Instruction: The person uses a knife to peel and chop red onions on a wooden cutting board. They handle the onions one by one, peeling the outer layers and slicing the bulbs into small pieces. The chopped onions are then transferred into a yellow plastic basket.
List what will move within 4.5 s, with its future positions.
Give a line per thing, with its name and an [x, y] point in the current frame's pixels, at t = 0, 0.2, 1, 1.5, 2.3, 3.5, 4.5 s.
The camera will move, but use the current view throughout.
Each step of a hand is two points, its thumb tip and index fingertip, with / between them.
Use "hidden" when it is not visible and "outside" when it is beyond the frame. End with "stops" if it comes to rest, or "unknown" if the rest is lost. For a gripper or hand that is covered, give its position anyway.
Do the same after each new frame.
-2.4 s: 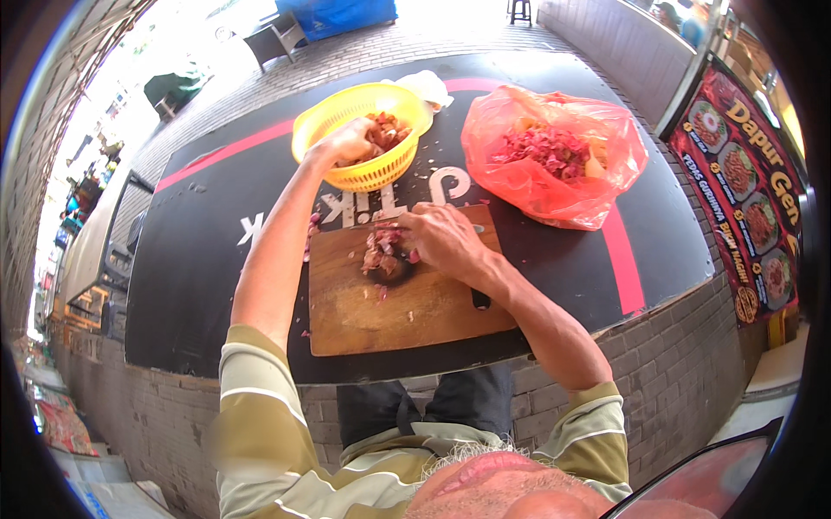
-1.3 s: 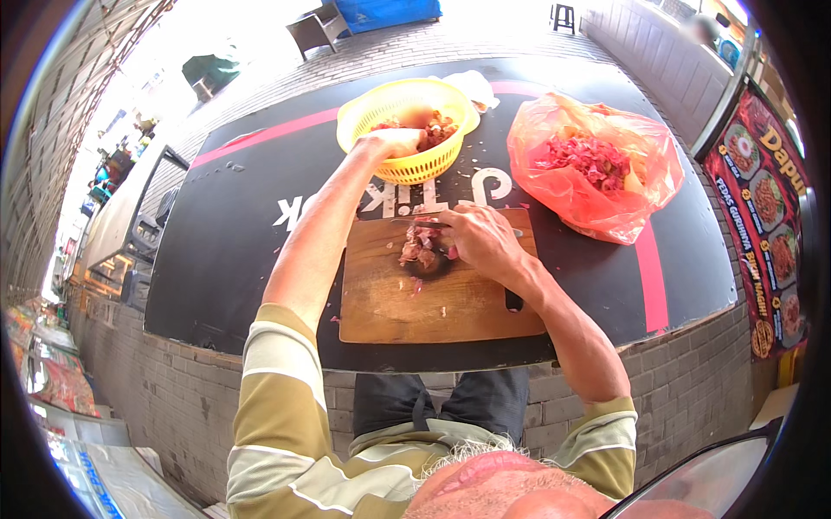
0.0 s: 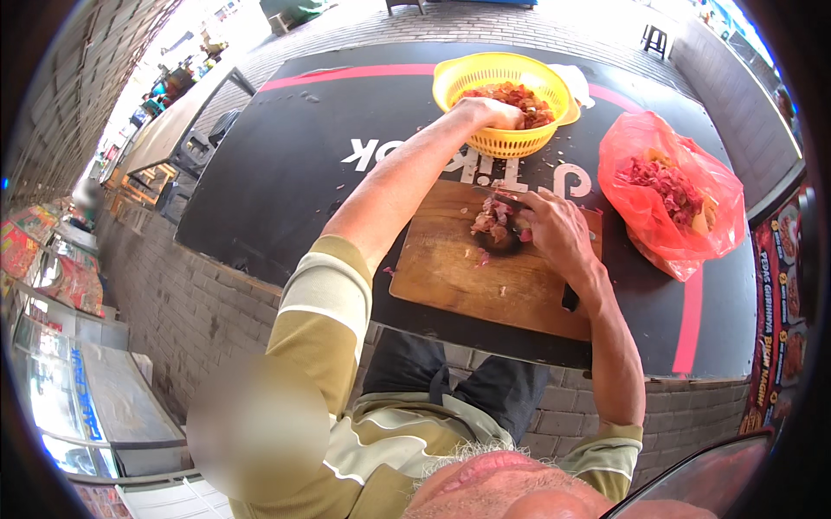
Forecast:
left hand: [497, 88]/[519, 88] [513, 128]/[517, 130] [493, 131]/[496, 128] [506, 128]/[498, 115] [506, 129]/[518, 126] [513, 111]/[509, 108] [501, 105]/[502, 104]

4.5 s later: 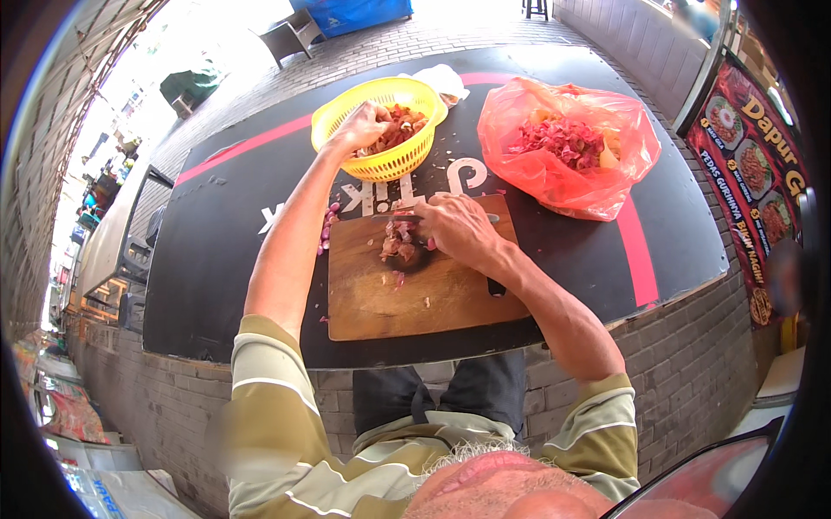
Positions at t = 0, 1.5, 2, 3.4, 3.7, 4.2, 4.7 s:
small kitchen knife: [408, 217] [415, 205] [413, 195] [480, 246] [447, 266] [415, 275] [429, 272]
small red onion: hidden [376, 105] [347, 108] [373, 245] [378, 255] stops
left hand: [386, 129]/[388, 127] [383, 107]/[382, 102] [361, 106]/[359, 104] [371, 250]/[370, 241] [375, 263]/[374, 253] [370, 263]/[367, 253] [372, 266]/[374, 255]
right hand: [431, 234]/[424, 215] [432, 205]/[433, 201] [430, 202]/[430, 196] [491, 252]/[493, 246] [468, 290]/[463, 275] [433, 294]/[432, 284] [442, 296]/[435, 267]

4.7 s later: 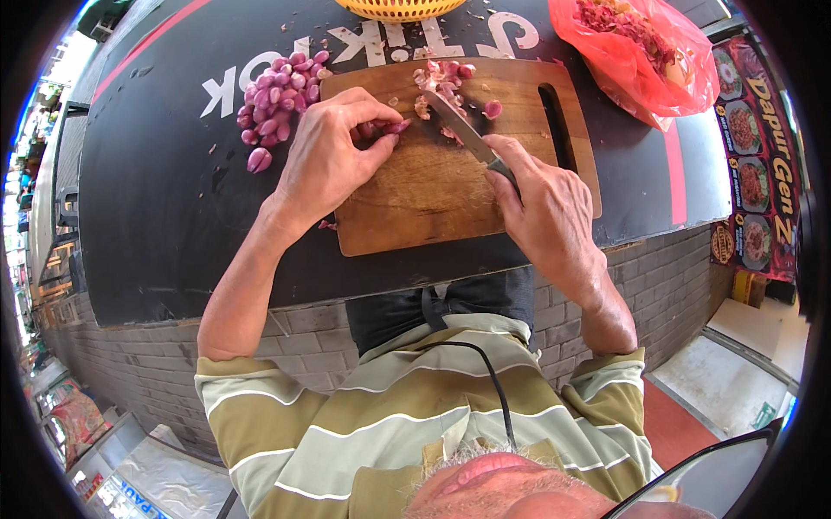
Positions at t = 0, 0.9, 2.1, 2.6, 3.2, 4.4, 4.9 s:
small kitchen knife: [480, 148] [427, 138] [438, 157] [420, 150] [423, 163] [428, 146] [426, 145]
small red onion: [397, 127] [396, 133] [377, 124] [381, 127] [379, 126] [390, 118] [390, 117]
left hand: [391, 137]/[393, 121] [392, 141]/[397, 124] [375, 129]/[375, 120] [374, 132]/[380, 116] [378, 130]/[378, 119] [386, 127]/[395, 108] [386, 126]/[393, 109]
right hand: [498, 181]/[490, 141] [459, 195]/[439, 146] [460, 200]/[447, 154] [456, 202]/[435, 156] [449, 197]/[433, 152] [467, 199]/[440, 146] [466, 202]/[437, 145]

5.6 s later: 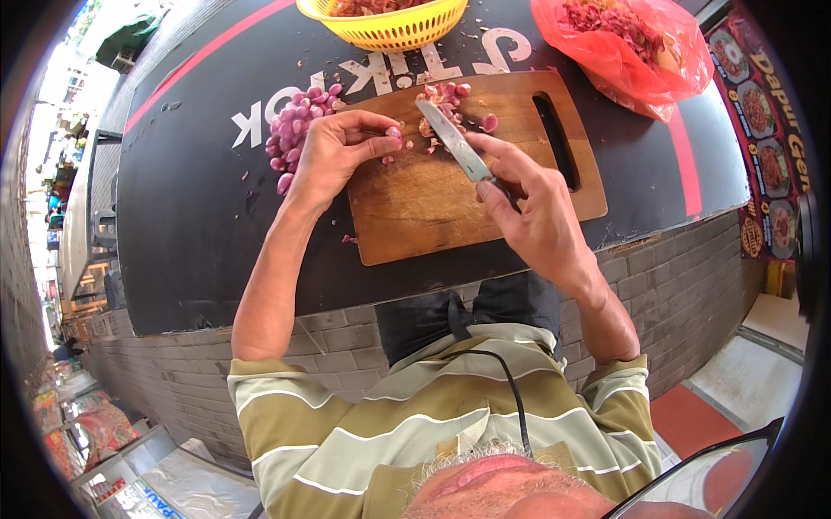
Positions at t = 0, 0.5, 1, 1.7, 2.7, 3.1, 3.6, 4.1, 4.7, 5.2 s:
small kitchen knife: [467, 158] [391, 106] [402, 132] [404, 112] [418, 98] [423, 100] [412, 117] [423, 115] [436, 112] [422, 106]
small red onion: [393, 134] [386, 117] [391, 123] [390, 119] [402, 107] [401, 105] [384, 115] [382, 112] [373, 108] [402, 112]
left hand: [396, 142]/[397, 127] [390, 130]/[386, 115] [391, 133]/[388, 116] [389, 127]/[388, 111] [406, 120]/[408, 102] [399, 116]/[403, 98] [381, 123]/[381, 103] [368, 118]/[372, 104] [361, 111]/[369, 94] [407, 118]/[410, 99]
right hand: [488, 188]/[468, 137] [414, 119]/[388, 111] [415, 146]/[395, 115] [420, 129]/[396, 106] [437, 121]/[422, 95] [433, 119]/[416, 96] [425, 128]/[404, 108] unknown

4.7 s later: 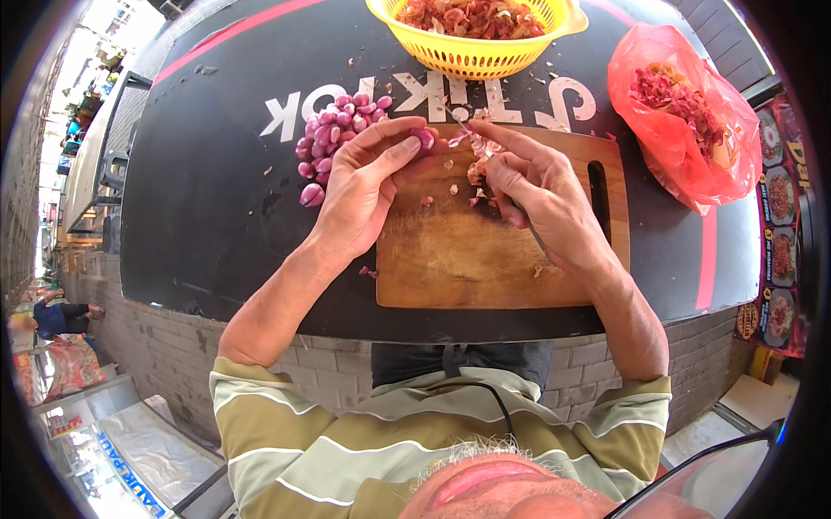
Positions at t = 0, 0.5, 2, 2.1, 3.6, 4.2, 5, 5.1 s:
small kitchen knife: [488, 162] [474, 150] [452, 171] [451, 170] [466, 164] [454, 164] stops
small red onion: [422, 139] [453, 152] [437, 151] [437, 151] [434, 150] [441, 162] stops
left hand: [408, 139]/[421, 122] [457, 161]/[465, 140] [431, 165]/[436, 145] [429, 166]/[435, 146] [424, 158]/[435, 140] [426, 165]/[433, 147] [423, 158]/[431, 141] [425, 158]/[428, 133]
right hand: [485, 158]/[467, 133] [489, 168]/[474, 131] [463, 188]/[449, 151] [463, 189]/[448, 152] [475, 172]/[449, 155] [462, 180]/[450, 147] [465, 176]/[445, 151] [464, 177]/[443, 154]

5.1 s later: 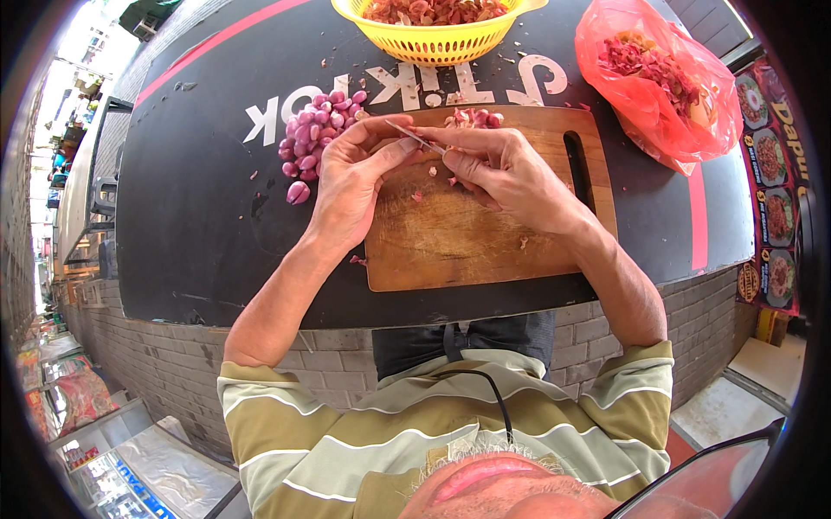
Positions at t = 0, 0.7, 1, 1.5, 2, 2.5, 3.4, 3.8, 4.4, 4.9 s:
small kitchen knife: [434, 147] [461, 139] [465, 136] [432, 149] [440, 137] [427, 144] [430, 148] [438, 138] [434, 148] [466, 119]
small red onion: [421, 143] [407, 133] [404, 128] [413, 132] [412, 133] [416, 140] [412, 134] [419, 136] [417, 144] [415, 134]
right hand: [443, 157]/[422, 138] [460, 137]/[435, 121] [462, 130]/[443, 113] [439, 163]/[424, 133] [450, 153]/[429, 120] [440, 160]/[425, 128] [439, 160]/[421, 126] [445, 150]/[424, 127] [442, 157]/[425, 133] [464, 120]/[445, 106]

